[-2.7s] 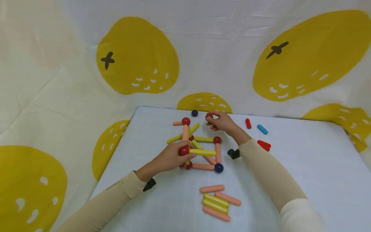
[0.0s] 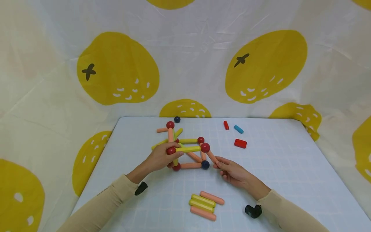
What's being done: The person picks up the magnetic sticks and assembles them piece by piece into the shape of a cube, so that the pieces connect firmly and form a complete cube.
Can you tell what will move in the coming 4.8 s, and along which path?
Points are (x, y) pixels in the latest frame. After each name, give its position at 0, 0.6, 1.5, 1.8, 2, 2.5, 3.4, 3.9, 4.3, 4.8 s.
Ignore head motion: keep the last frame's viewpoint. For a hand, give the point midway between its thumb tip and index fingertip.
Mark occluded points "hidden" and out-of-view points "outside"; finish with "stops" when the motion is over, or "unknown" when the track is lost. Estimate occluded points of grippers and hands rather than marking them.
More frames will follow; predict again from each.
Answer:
magnetic stick-and-ball cube frame: (186, 147) (187, 147) (194, 137) stops
long pink magnetic stick: (213, 158) (206, 158) (210, 146) stops
short red magnetic stick: (226, 125) (226, 125) (226, 125) (226, 125) (226, 126) (227, 121) (191, 150) (190, 147) stops
left hand: (182, 153) (183, 153) (190, 140) (190, 141) (190, 141) (189, 141) stops
right hand: (214, 162) (203, 164) (226, 134) (231, 128) (229, 128) (230, 125) (195, 151) (193, 150) (218, 188) (217, 201)

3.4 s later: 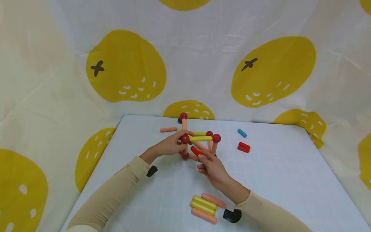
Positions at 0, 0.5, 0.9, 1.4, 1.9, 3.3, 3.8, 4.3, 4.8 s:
red magnetic ball: (217, 138) (217, 138) (217, 138) (217, 138) (217, 138) (217, 138) (217, 138) (220, 136) (209, 143)
long pink magnetic stick: (214, 148) (214, 148) (214, 148) (214, 148) (214, 148) (214, 148) (214, 148) (215, 148) (203, 154)
short red magnetic stick: (195, 151) (195, 148) (194, 146) (194, 146) (194, 146) (194, 146) (194, 146) (194, 143) (191, 134)
long pink magnetic stick: (214, 200) (214, 200) (214, 200) (212, 199) (214, 166) (205, 152) (204, 151) (204, 150) (195, 149)
left hand: (190, 142) (192, 142) (192, 142) (191, 141) (192, 142) (192, 142) (183, 142) (186, 153) (186, 138)
right hand: (199, 152) (197, 151) (221, 191) (219, 204) (220, 172) (205, 154) (218, 158) (213, 158) (201, 166)

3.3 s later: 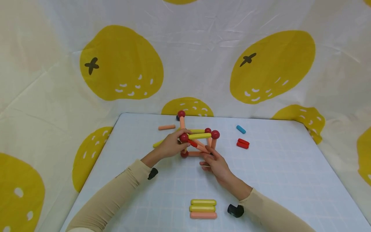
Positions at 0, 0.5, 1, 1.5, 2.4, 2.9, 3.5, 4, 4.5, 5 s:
magnetic stick-and-ball cube frame: (197, 136) (197, 136) (199, 135) (202, 135) (205, 136) stops
red magnetic ball: (216, 135) (216, 135) (216, 135) (205, 143) (195, 141) (194, 141) (191, 141) stops
long pink magnetic stick: (213, 144) (213, 144) (214, 146) (202, 152) (190, 151) stops
short red magnetic stick: (192, 143) (192, 143) (193, 141) (190, 132) (190, 128) (190, 128) hidden hidden hidden hidden
long pink magnetic stick: (203, 150) (203, 149) (203, 148) (194, 147) (190, 144) hidden hidden hidden hidden hidden
long yellow magnetic stick: (203, 202) (203, 202) (203, 202) (203, 202) (203, 202) (203, 202) (194, 197) (205, 163) (206, 146) (206, 143)
left hand: (191, 141) (182, 140) (185, 151) (185, 136) (189, 132) (196, 141) (193, 141) (193, 142) (195, 143) (191, 137)
right hand: (204, 151) (217, 156) (212, 156) (200, 164) (216, 177) (208, 199) (201, 198) (212, 167) (216, 148) (214, 143)

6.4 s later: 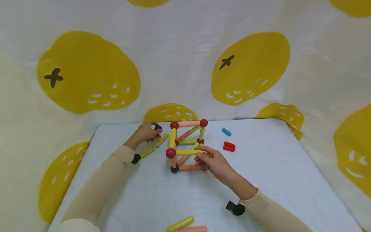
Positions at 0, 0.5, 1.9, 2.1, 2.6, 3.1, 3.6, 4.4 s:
dark blue magnetic ball: (158, 128) (154, 175) (192, 187) (192, 187) (192, 187) (192, 187) (190, 186) (206, 150)
left hand: (157, 130) (157, 177) (171, 157) (177, 153) (181, 154) stops
right hand: (195, 154) (197, 153) (195, 153) (195, 152) (195, 153) (194, 184) (190, 182) (207, 150)

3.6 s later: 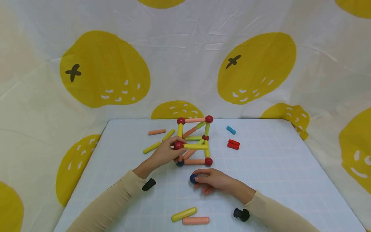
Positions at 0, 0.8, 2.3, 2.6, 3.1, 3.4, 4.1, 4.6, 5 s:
magnetic stick-and-ball cube frame: (194, 141) (194, 141) (194, 141) (194, 141) (194, 140) (194, 141) (195, 140) (196, 133) (197, 131)
red magnetic ball: (179, 146) (177, 146) (178, 146) (178, 146) (178, 146) (178, 146) (180, 146) (182, 137) (183, 135)
long yellow magnetic stick: (195, 147) (194, 145) (195, 146) (195, 146) (195, 145) (195, 145) (196, 145) (197, 136) (198, 134)
dark blue magnetic ball: (194, 179) (210, 145) (212, 145) (212, 145) (212, 145) (212, 145) (212, 145) (213, 136) (214, 133)
long yellow magnetic stick: (184, 214) (184, 214) (179, 210) (198, 172) (216, 156) (218, 155) (211, 154) (211, 145) (212, 143)
left hand: (186, 148) (187, 149) (188, 148) (188, 148) (188, 148) (188, 148) (190, 148) (191, 139) (192, 137)
right hand: (194, 176) (212, 145) (184, 203) (202, 174) (219, 158) (221, 157) (209, 158) (208, 151) (235, 147)

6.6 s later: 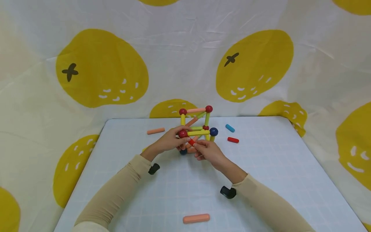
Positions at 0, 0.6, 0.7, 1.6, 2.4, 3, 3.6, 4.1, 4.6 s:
long pink magnetic stick: (197, 218) (197, 218) (197, 218) (191, 220) (206, 153) (204, 150) (201, 146) stops
left hand: (191, 136) (191, 136) (191, 136) (190, 136) (191, 136) (190, 136) (189, 136) (183, 135) (183, 151)
right hand: (192, 146) (209, 182) (212, 187) (199, 218) (212, 157) (209, 153) (203, 146) (209, 149) (210, 150)

